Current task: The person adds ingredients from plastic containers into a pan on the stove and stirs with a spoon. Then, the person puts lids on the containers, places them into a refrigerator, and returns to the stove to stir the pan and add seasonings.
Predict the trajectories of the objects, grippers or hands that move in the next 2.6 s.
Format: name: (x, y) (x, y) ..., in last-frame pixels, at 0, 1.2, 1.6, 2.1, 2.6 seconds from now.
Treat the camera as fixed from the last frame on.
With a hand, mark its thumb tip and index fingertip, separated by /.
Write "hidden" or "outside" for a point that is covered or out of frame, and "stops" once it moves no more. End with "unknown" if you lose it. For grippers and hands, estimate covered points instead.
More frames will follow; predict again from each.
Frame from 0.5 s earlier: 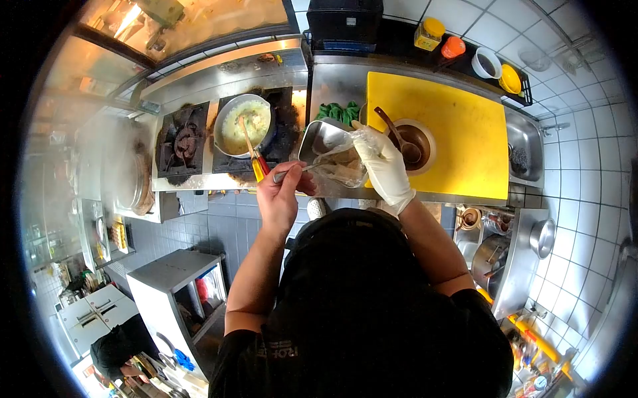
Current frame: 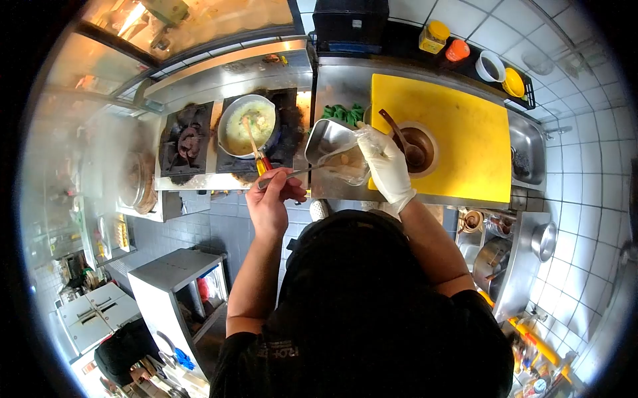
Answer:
rectangular steel container: (333, 145) (333, 145) (367, 169) (393, 72) (412, 41)
clear plastic bag of seasoning: (348, 161) (395, 149) (443, 150) (435, 68) (415, 37)
metal spoon: (294, 173) (355, 153) (397, 180) (430, 97) hidden
left hand: (279, 173)/(287, 170) (331, 151)/(315, 129) (384, 141)/(386, 133) (405, 78)/(407, 80) (387, 94)/(378, 93)
right hand: (361, 143)/(360, 129) (401, 132)/(389, 126) (434, 135)/(428, 119) (485, 108)/(496, 86) (513, 90)/(509, 87)

